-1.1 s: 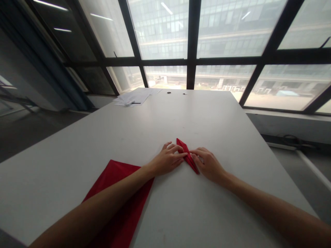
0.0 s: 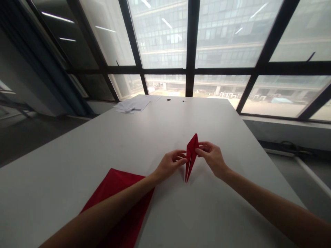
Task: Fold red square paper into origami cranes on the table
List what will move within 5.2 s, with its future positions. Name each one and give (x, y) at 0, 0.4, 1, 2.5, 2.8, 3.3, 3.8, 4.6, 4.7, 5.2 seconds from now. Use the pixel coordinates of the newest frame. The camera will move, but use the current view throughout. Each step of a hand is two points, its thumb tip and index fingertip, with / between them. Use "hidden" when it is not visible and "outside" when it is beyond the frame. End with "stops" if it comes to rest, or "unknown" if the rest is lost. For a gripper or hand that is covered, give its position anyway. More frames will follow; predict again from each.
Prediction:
red folded paper crane: (191, 153) (181, 151) (185, 150) (187, 150) (184, 152) (184, 153) (184, 152) (187, 159) (187, 159) (184, 154)
left hand: (187, 159)/(188, 152) (181, 154)/(177, 149) (183, 156)/(182, 155) (179, 155)/(176, 146) (181, 156)/(178, 150) (182, 155)/(179, 152) (181, 154)/(180, 152) (186, 160)/(183, 163) (186, 161)/(184, 165) (182, 154)/(181, 159)
right hand: (194, 148)/(195, 144) (181, 151)/(180, 152) (184, 152)/(182, 152) (186, 153)/(184, 153) (184, 160)/(181, 160) (183, 163)/(179, 160) (182, 158)/(179, 157) (185, 151)/(185, 154) (185, 150)/(186, 154) (189, 145)/(183, 150)

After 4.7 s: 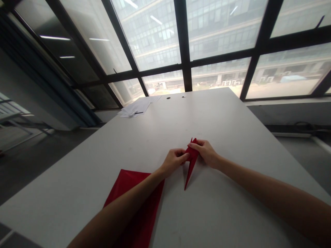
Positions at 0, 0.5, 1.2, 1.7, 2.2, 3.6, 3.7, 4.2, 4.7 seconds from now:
red folded paper crane: (192, 153) (188, 148) (181, 144) (179, 143) (178, 144) (185, 151) stops
left hand: (191, 155)/(190, 159) (187, 149)/(186, 153) (183, 148)/(183, 144) (182, 146)/(181, 145) (185, 148)/(184, 148) (189, 160)/(190, 159) (189, 160)/(190, 159) (189, 157)/(190, 155) (189, 156)/(189, 157)
right hand: (189, 144)/(190, 148) (191, 139)/(187, 144) (188, 147)/(189, 148) (184, 157)/(185, 153) (190, 149)/(190, 151) (188, 148)/(188, 150) (189, 146)/(190, 150) (190, 143)/(189, 146) (189, 145)/(190, 149)

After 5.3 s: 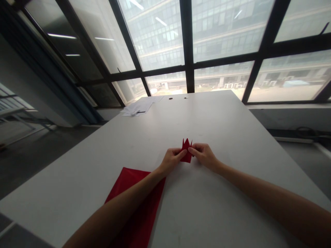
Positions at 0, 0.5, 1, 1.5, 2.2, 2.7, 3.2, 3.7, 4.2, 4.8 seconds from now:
left hand: (188, 150)/(190, 154) (189, 154)/(191, 153) (191, 156)/(191, 158) (185, 148)/(186, 148) (184, 149)/(183, 145) (185, 150)/(183, 149) (185, 149)/(183, 145) (187, 150)/(187, 150) (188, 151)/(188, 152) (183, 145)/(185, 148)

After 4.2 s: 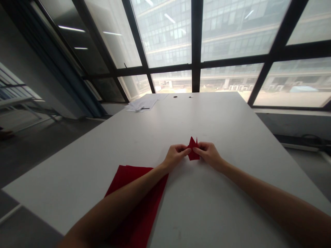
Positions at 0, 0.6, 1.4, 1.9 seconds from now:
left hand: (192, 150)/(191, 151) (187, 143)/(188, 146) (189, 145)/(189, 149) (193, 152)/(192, 152)

